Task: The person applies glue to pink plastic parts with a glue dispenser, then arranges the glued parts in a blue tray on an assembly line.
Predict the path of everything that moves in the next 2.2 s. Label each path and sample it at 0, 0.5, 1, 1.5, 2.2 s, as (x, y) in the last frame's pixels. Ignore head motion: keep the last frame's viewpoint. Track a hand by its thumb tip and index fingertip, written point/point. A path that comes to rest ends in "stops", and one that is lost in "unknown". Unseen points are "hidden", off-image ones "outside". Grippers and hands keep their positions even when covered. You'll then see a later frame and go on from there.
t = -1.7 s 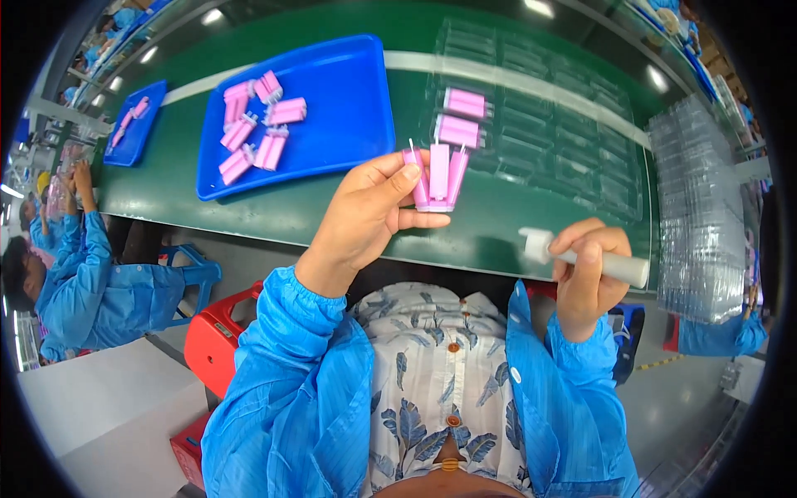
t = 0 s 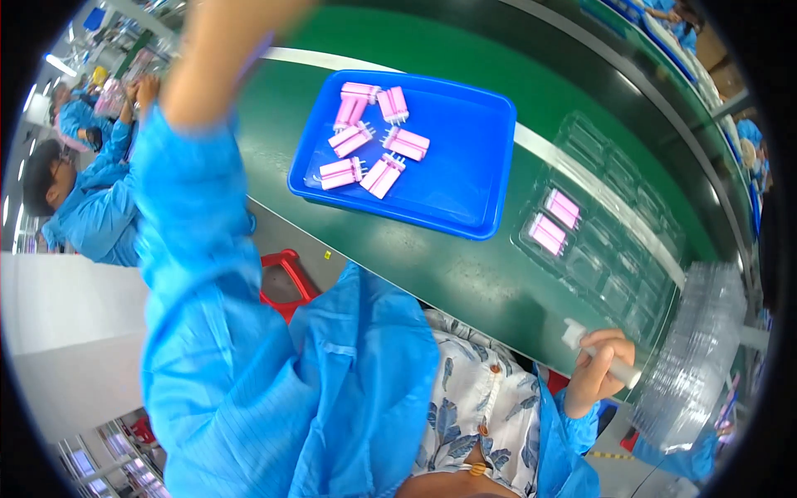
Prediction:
white glue dispenser: (603, 354) (586, 376) (576, 369) (576, 359) (562, 363)
bundle of pink plastic parts: (406, 143) (497, 192) (526, 321) stops
left hand: (351, 34)/(375, 13) (490, 212)/(502, 195) (516, 327)/(536, 314) (516, 331)/(533, 313) (513, 328)/(527, 311)
right hand: (607, 349)/(599, 347) (588, 368)/(583, 367) (568, 357)/(569, 360) (559, 350)/(566, 353) (532, 355)/(548, 352)

